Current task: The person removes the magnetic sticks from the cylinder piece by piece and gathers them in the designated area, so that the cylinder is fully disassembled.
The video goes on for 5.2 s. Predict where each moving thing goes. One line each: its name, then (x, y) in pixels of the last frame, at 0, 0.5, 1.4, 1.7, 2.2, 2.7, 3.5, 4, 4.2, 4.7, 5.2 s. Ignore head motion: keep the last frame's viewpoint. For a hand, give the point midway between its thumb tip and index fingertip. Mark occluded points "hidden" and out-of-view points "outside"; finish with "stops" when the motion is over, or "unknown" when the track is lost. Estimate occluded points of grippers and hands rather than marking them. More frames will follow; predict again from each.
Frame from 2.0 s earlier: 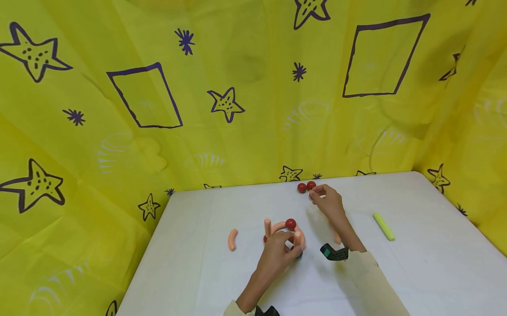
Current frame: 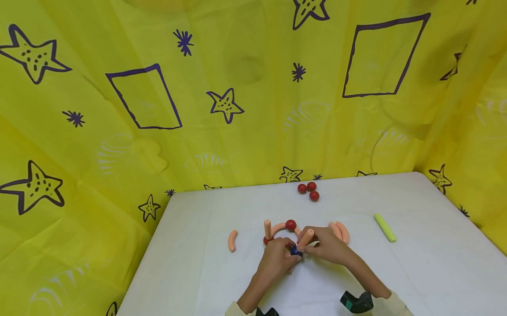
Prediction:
straight peach stick: (306, 239) (309, 238) (311, 234) (312, 231) (326, 219) (369, 211) (396, 223) (392, 225) stops
right hand: (303, 249) (305, 247) (308, 243) (310, 238) (326, 221) (373, 209) (402, 220) (401, 223) (400, 223) (400, 223) (398, 213)

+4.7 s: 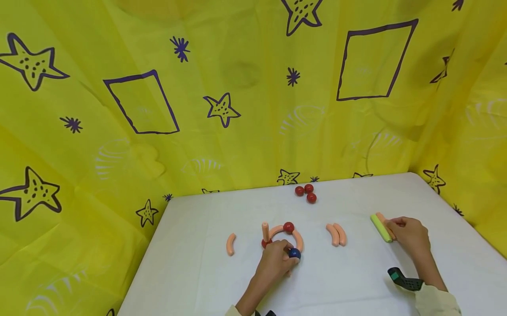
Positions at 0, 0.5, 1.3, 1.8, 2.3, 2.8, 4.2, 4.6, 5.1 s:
straight peach stick: (265, 232) (265, 232) (265, 232) (265, 231) (265, 231) (266, 231) (278, 228) (282, 219) (302, 209)
left hand: (300, 256) (300, 255) (268, 217) (267, 235) (270, 243) stops
right hand: (396, 223) (394, 213) (307, 219) (272, 229) (266, 239) (268, 241) (278, 234) (283, 224) (305, 209)

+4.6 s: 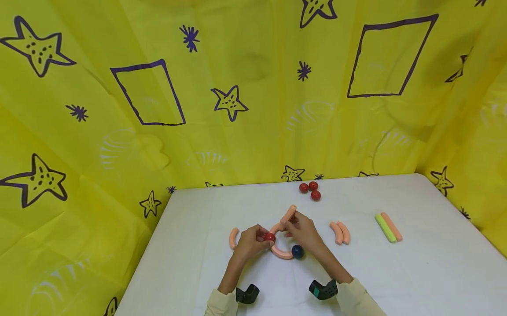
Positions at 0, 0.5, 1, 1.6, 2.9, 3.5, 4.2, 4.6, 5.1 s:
straight peach stick: (288, 216) (308, 207) (352, 203) (398, 215) (398, 224) stops
left hand: (274, 241) (274, 241) (274, 241) (275, 241) (275, 241) (275, 241) (289, 252) (292, 258) (293, 255)
right hand: (287, 221) (310, 206) (356, 201) (404, 214) (410, 223) (396, 207) (301, 253) stops

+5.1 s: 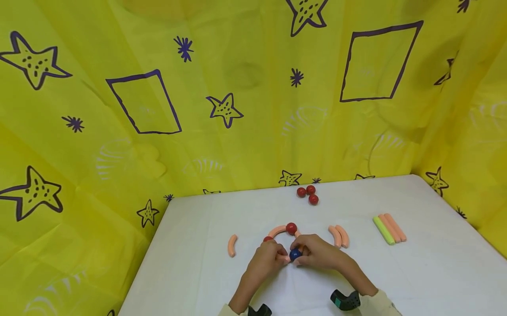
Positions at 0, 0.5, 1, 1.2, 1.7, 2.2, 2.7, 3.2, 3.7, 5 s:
blue magnetic ball: (295, 255) (296, 257) (297, 257) (297, 256) (296, 259) (288, 264) (277, 265) stops
red magnetic ball: (268, 240) (268, 240) (268, 239) (269, 238) (270, 240) (279, 235) (289, 237) stops
red magnetic ball: (292, 228) (292, 228) (292, 228) (293, 227) (295, 230) (305, 240) (308, 262) stops
curved peach stick: (283, 258) (281, 260) (279, 260) (276, 259) (275, 260) (272, 248) (273, 243) (274, 243) (275, 242) (240, 227)
curved peach stick: (277, 230) (277, 230) (277, 230) (280, 228) (282, 230) (292, 233) (301, 242) hidden hidden hidden
curved peach stick: (298, 233) (298, 233) (298, 233) (302, 242) (303, 246) (303, 260) (294, 273) stops
left hand: (292, 260) (290, 262) (287, 254) (279, 246) (272, 254) (274, 251) (275, 247) (277, 247) (277, 247) (247, 227)
right hand: (296, 258) (298, 259) (299, 250) (300, 235) (297, 231) (306, 243) (308, 253) (293, 236) stops

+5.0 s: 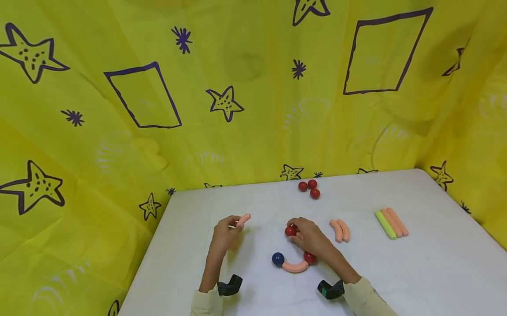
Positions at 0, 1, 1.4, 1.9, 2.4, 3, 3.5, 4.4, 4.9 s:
blue magnetic ball: (278, 259) (278, 259) (278, 259) (278, 259) (278, 259) (283, 270) stops
red magnetic ball: (291, 231) (290, 231) (290, 231) (290, 231) (290, 232) (282, 239) (281, 238) (272, 230) (281, 207)
curved peach stick: (241, 222) (225, 237) stops
left hand: (248, 222) (227, 240) (229, 235) (228, 234) (241, 225) (286, 239) (288, 240) (279, 233) (286, 209)
right hand: (292, 233) (292, 233) (292, 232) (292, 232) (301, 237) (295, 239) (294, 239) (295, 239) (300, 242)

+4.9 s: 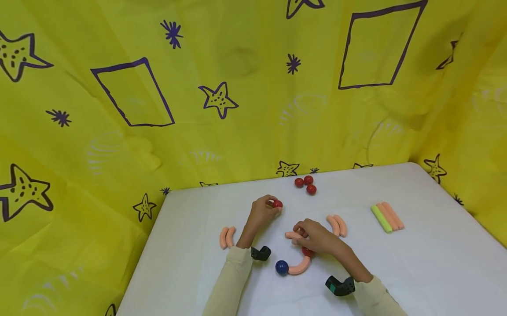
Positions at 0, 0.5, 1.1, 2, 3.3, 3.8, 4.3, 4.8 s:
blue magnetic ball: (282, 268) (282, 268) (282, 268) (282, 268) (306, 267) stops
red magnetic ball: (277, 205) (285, 185) (288, 187) stops
red magnetic ball: (307, 252) (308, 252) (309, 252) (309, 254) (299, 233) stops
curved peach stick: (294, 235) (296, 237) (297, 236) (297, 237) (285, 236) (284, 236) (281, 238) (278, 233)
curved peach stick: (301, 268) (301, 268) (301, 268) (301, 268) (311, 254) stops
left hand: (283, 206) (289, 186) (294, 188) (287, 185) (290, 240) (289, 239) (289, 239) (284, 233)

